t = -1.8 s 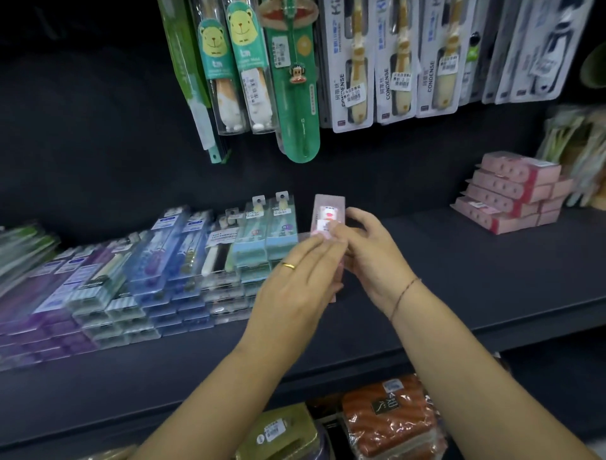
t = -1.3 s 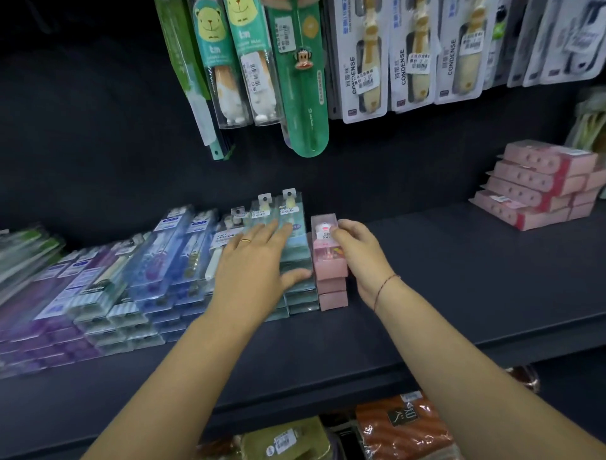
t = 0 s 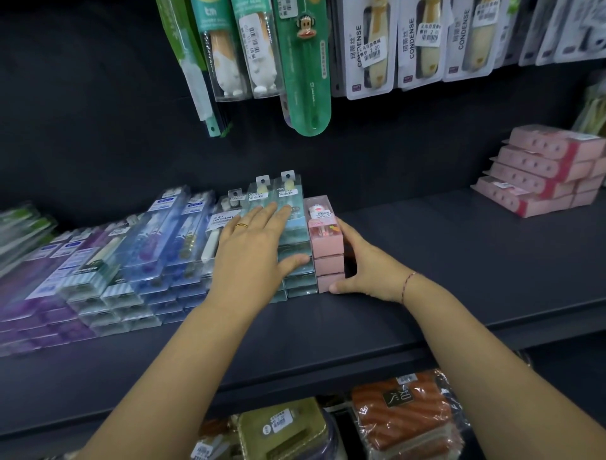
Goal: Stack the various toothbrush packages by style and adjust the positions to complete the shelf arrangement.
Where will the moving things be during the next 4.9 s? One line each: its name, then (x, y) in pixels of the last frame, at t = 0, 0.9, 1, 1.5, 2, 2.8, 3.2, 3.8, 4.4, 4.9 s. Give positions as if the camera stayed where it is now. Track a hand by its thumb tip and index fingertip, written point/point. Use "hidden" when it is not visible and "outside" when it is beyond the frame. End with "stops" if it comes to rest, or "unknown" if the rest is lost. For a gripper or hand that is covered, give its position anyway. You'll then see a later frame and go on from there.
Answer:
stack of pink toothbrush boxes: (545, 173) (551, 168) (550, 168) (517, 184) (411, 224) (374, 242) (381, 240) (388, 240) (389, 237) (412, 239)
pink toothbrush box: (557, 142) (556, 142) (555, 143) (511, 162) (393, 196) (354, 204) (359, 208) (353, 201) (333, 192) (333, 187)
pink toothbrush box: hidden hidden hidden hidden (430, 262) (413, 265) hidden hidden hidden (409, 251)
left hand: (311, 249)/(286, 195) (557, 191)/(508, 172) (568, 182)/(514, 167) (547, 189)/(492, 182) (417, 248)/(389, 214) (339, 222)/(322, 185) (372, 245)/(379, 175) (373, 252)/(367, 180) (358, 234)/(348, 193) (367, 242)/(349, 184)
right hand: (326, 289)/(331, 214) outside/(602, 147) outside/(579, 145) (543, 172)/(512, 177) (422, 213)/(409, 203) (397, 221)/(388, 208) (390, 263)/(396, 213) (378, 263)/(399, 206) (382, 256)/(390, 202) (407, 260)/(415, 231)

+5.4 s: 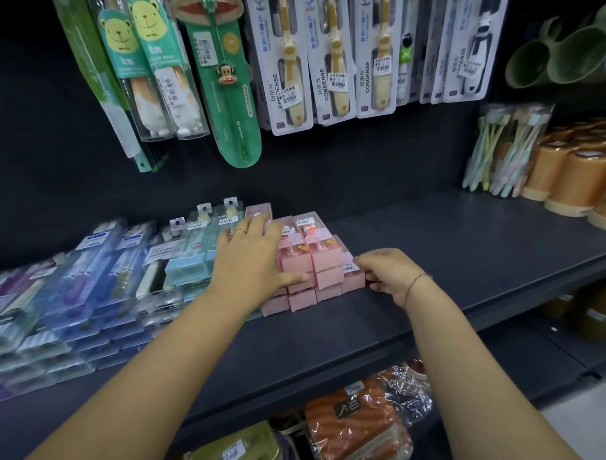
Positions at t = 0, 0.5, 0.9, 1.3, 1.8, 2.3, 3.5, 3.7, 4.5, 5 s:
stack of pink toothbrush boxes: (311, 264) (311, 264) (311, 264) (311, 264) (311, 264) (299, 274) (306, 269) (303, 266) (247, 281) (247, 281)
pink toothbrush box: (349, 267) (362, 259) (369, 225) (301, 223) (288, 229) stops
left hand: (311, 272)/(282, 213) (324, 277)/(308, 218) (306, 258)/(274, 221) (289, 267)/(261, 225) (275, 292)/(251, 231) (267, 313)/(250, 230) (304, 254)/(282, 203) (301, 254)/(280, 204) (76, 250)/(61, 227) (49, 277)/(63, 278)
right hand: (353, 262)/(352, 264) (378, 257)/(383, 247) (376, 234)/(388, 229) (290, 232)/(310, 212) (294, 250)/(295, 215) (294, 299)/(345, 222) (315, 255)/(325, 222) (316, 255)/(326, 221) (263, 257)/(252, 224) (59, 303)/(52, 258)

